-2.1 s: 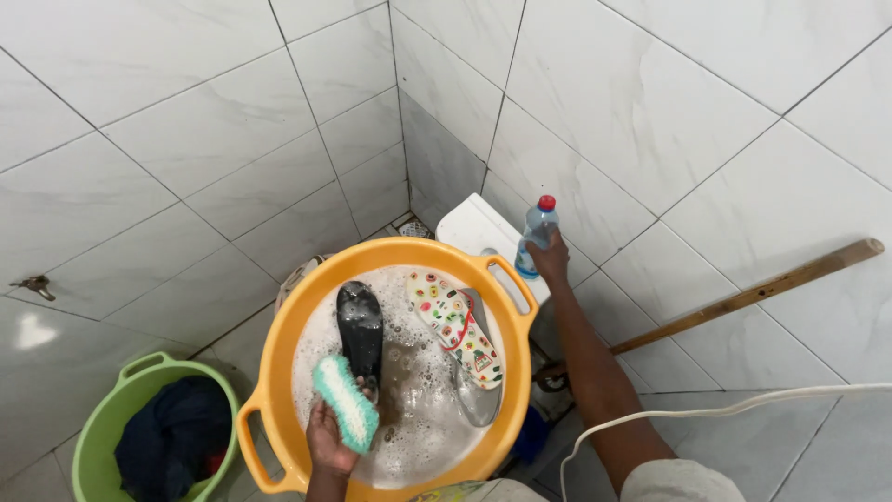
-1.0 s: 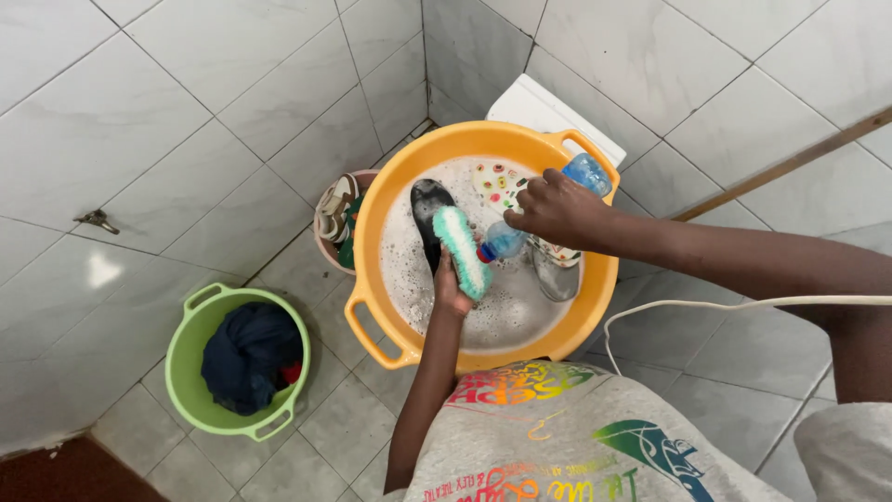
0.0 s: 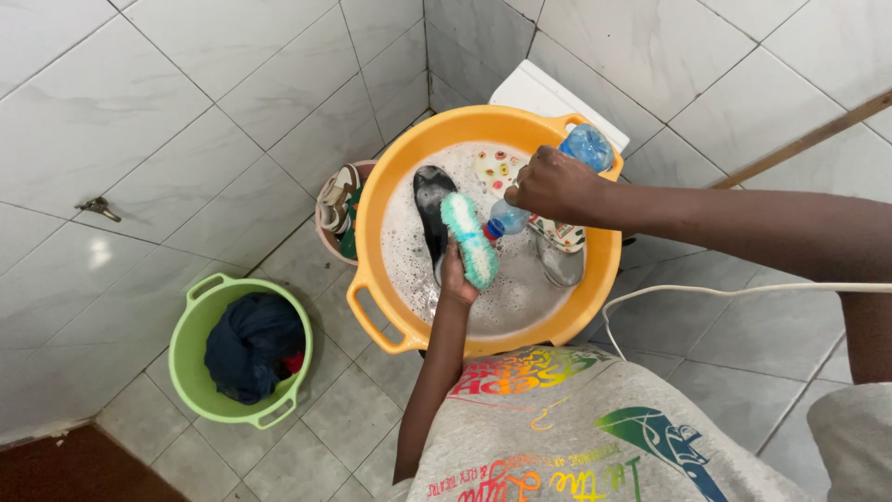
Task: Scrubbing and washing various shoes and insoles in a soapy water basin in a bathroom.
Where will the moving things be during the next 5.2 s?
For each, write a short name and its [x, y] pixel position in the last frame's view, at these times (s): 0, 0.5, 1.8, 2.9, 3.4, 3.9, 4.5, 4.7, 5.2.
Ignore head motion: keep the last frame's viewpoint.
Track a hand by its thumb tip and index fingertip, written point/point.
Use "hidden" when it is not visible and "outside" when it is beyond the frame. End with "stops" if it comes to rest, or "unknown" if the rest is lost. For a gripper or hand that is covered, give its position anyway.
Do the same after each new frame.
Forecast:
blue plastic bottle with red cap: [551, 181] [558, 161] [568, 211] [593, 111] [577, 121] [572, 123] [585, 123] stops
scrub brush with teal bristles: [470, 241] [481, 245] [473, 237] [451, 255] [447, 257] [442, 258] [493, 220] [551, 202] [563, 213]
left hand: [450, 234]/[473, 225] [463, 235]/[483, 224] [459, 232]/[478, 224] [435, 250]/[451, 241] [430, 253]/[446, 243] [427, 254]/[442, 243] [490, 217]/[494, 206] [533, 206]/[538, 202] [417, 215]/[385, 219]
right hand: [538, 197]/[535, 192] [546, 179]/[543, 176] [561, 213]/[549, 209] [580, 126]/[590, 109] [564, 134]/[580, 116] [561, 140]/[579, 118] [623, 151]/[627, 142] [572, 188]/[547, 183] [582, 204]/[550, 206]

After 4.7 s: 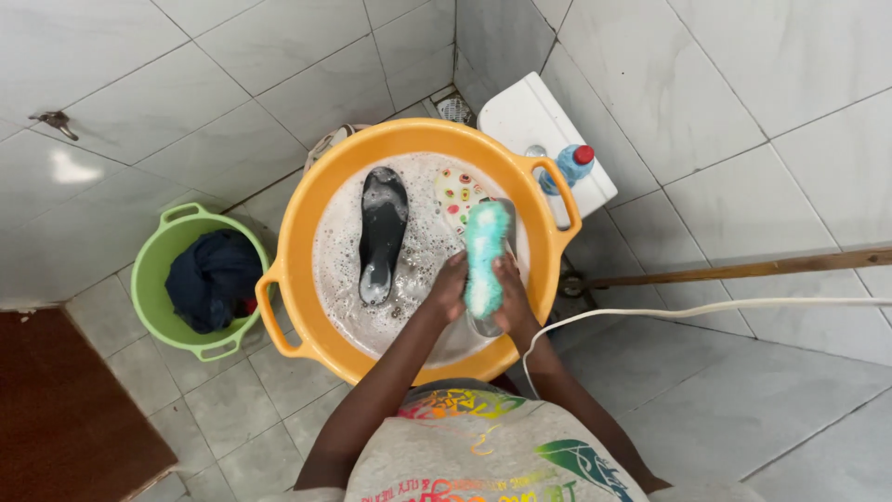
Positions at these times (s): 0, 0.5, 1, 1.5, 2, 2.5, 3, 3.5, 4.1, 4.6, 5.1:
scrub brush with teal bristles: [486, 259] [490, 277] [396, 258] [357, 247] [379, 193] [393, 174] [381, 162] [369, 184] [344, 277] [362, 256] [382, 242]
black insole: [382, 234] [382, 234] [387, 235] [370, 218] [365, 271] [377, 268] [362, 244] [375, 265] [351, 220] [399, 238] [370, 250]
left hand: [469, 256]/[480, 250] [370, 219]/[339, 213] [382, 233]/[385, 218] [336, 211]/[383, 210] [332, 209]/[388, 202] [349, 211]/[392, 197] [329, 213]/[367, 193] [344, 204]/[396, 193] [320, 189]/[374, 197] [368, 206]/[422, 225] [364, 210]/[395, 185]
right hand: [502, 258]/[485, 240] [510, 276]/[481, 266] [394, 260]/[412, 229] [351, 262]/[365, 235] [364, 216]/[382, 203] [374, 199]/[392, 177] [362, 182]/[393, 137] [360, 206]/[383, 168] [339, 285]/[353, 244] [360, 270]/[373, 244] [374, 255]/[393, 222]

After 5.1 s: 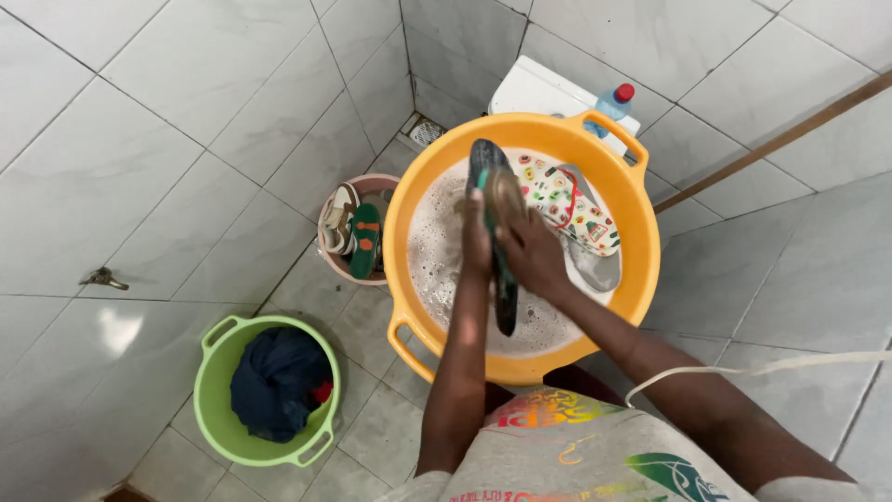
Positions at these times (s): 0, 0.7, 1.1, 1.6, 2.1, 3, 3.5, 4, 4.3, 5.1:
scrub brush with teal bristles: [505, 216] [517, 148] [500, 144] [486, 194] [517, 207] [494, 264] [492, 187] [508, 165] [508, 211] [518, 240]
black insole: [491, 231] [502, 221] [513, 237] [498, 226] [464, 228] [452, 199] [488, 199] [482, 194] [457, 165] [460, 181]
left hand: [479, 193]/[486, 168] [481, 184]/[477, 166] [498, 194]/[480, 154] [481, 190]/[476, 159] [450, 212]/[429, 175] [437, 220]/[477, 202] [458, 202]/[493, 194] [468, 188]/[491, 176] [456, 183]/[490, 167] [476, 210]/[496, 196]
right hand: [503, 230]/[507, 195] [507, 185]/[517, 138] [494, 165]/[497, 140] [489, 204]/[486, 173] [520, 191]/[519, 161] [495, 273]/[489, 233] [483, 220]/[484, 185] [500, 181]/[507, 142] [509, 229]/[513, 187] [515, 237]/[501, 228]

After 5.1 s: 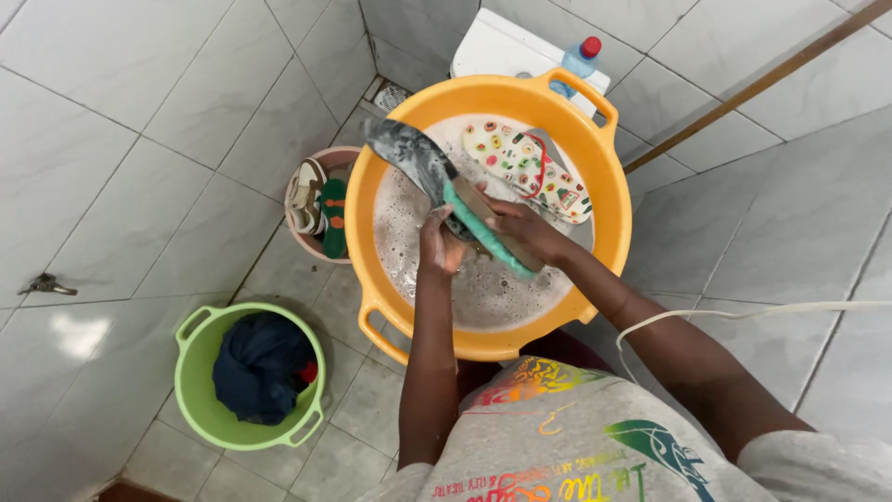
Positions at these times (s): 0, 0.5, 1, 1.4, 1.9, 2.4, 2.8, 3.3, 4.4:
scrub brush with teal bristles: [492, 227] [491, 169] [509, 152] [496, 173] [506, 263] [499, 149] [517, 240] [551, 244] [460, 188]
black insole: [425, 170] [418, 144] [411, 143] [450, 136] [449, 180] [496, 213] [452, 225] [455, 220] [477, 246]
left hand: [444, 201]/[466, 182] [463, 189]/[481, 184] [463, 195]/[459, 183] [476, 210]/[465, 179] [450, 204]/[426, 164] [486, 237]/[475, 194] [454, 229]/[445, 230] [446, 214]/[429, 218] [440, 205]/[471, 187]
right hand: [487, 226]/[474, 215] [483, 193]/[491, 146] [495, 167]/[512, 120] [490, 195]/[493, 153] [506, 280]/[497, 235] [493, 169]/[497, 122] [511, 241]/[511, 233] [546, 238]/[543, 205] [461, 205]/[457, 161]

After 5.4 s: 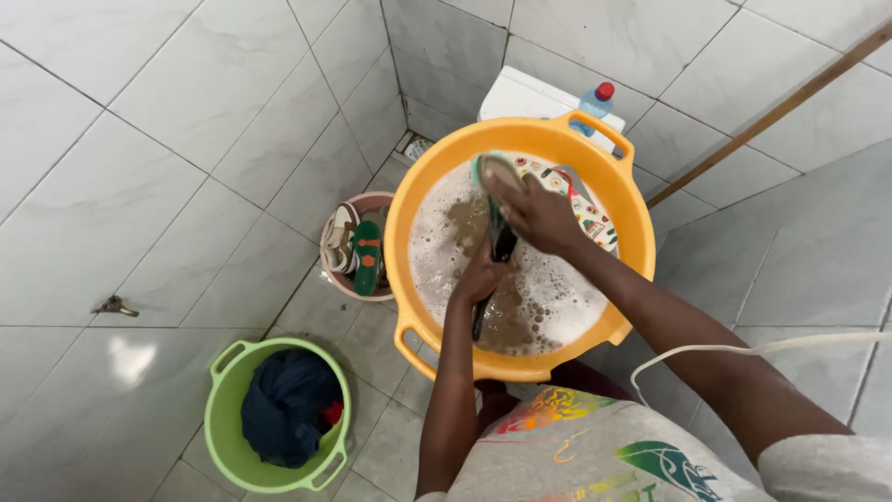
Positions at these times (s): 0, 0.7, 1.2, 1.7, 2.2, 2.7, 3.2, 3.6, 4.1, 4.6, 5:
scrub brush with teal bristles: [506, 190] [478, 221] [480, 184] [491, 182] [519, 206] [484, 260] [492, 191] [492, 226] [485, 214] [489, 236] [522, 211]
black insole: [498, 244] [467, 229] [481, 232] [501, 252] [469, 222] [450, 202] [485, 191] [456, 190] [443, 172] [444, 189] [452, 236]
left hand: [507, 266]/[492, 212] [478, 234]/[453, 192] [484, 233]/[463, 177] [496, 238]/[484, 200] [442, 211]/[464, 193] [443, 217]/[468, 203] [458, 207]/[480, 196] [447, 218]/[469, 196] [466, 205]/[463, 184] [476, 227]/[463, 205] [467, 249]/[463, 242]
right hand: [499, 219]/[483, 186] [478, 233]/[470, 191] [484, 196]/[479, 173] [490, 195]/[483, 158] [517, 204]/[523, 160] [485, 260]/[476, 229] [489, 209]/[488, 169] [490, 246]/[484, 201] [489, 226]/[482, 185] [491, 247]/[483, 206] [516, 207]/[519, 178]

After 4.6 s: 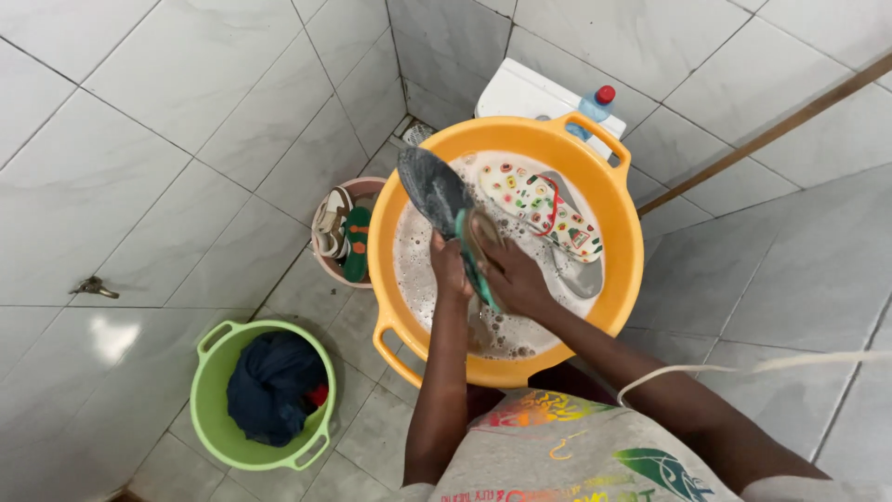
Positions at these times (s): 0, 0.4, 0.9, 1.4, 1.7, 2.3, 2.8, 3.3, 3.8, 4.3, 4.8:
scrub brush with teal bristles: [481, 257] [517, 229] [548, 281] [536, 271] [535, 270] [489, 228] [505, 314] [488, 288] [493, 243] [499, 234] [503, 213]
black insole: [440, 199] [446, 244] [443, 253] [439, 264] [452, 253] [476, 173] [450, 206] [443, 189] [427, 195] [432, 198] [475, 206]
left hand: [470, 241]/[459, 216] [461, 259]/[457, 250] [455, 260]/[455, 268] [433, 272]/[434, 261] [448, 281]/[457, 244] [463, 226]/[492, 216] [443, 236]/[479, 237] [437, 222]/[478, 220] [454, 229]/[471, 230] [483, 247]/[458, 229] [491, 263]/[471, 219]
right hand: [482, 268]/[477, 226] [511, 225]/[517, 194] [545, 276]/[549, 240] [537, 263]/[537, 226] [534, 259]/[534, 223] [483, 244]/[479, 210] [502, 317]/[483, 284] [486, 284]/[483, 246] [490, 253]/[494, 215] [497, 251]/[496, 213] [497, 229]/[496, 205]

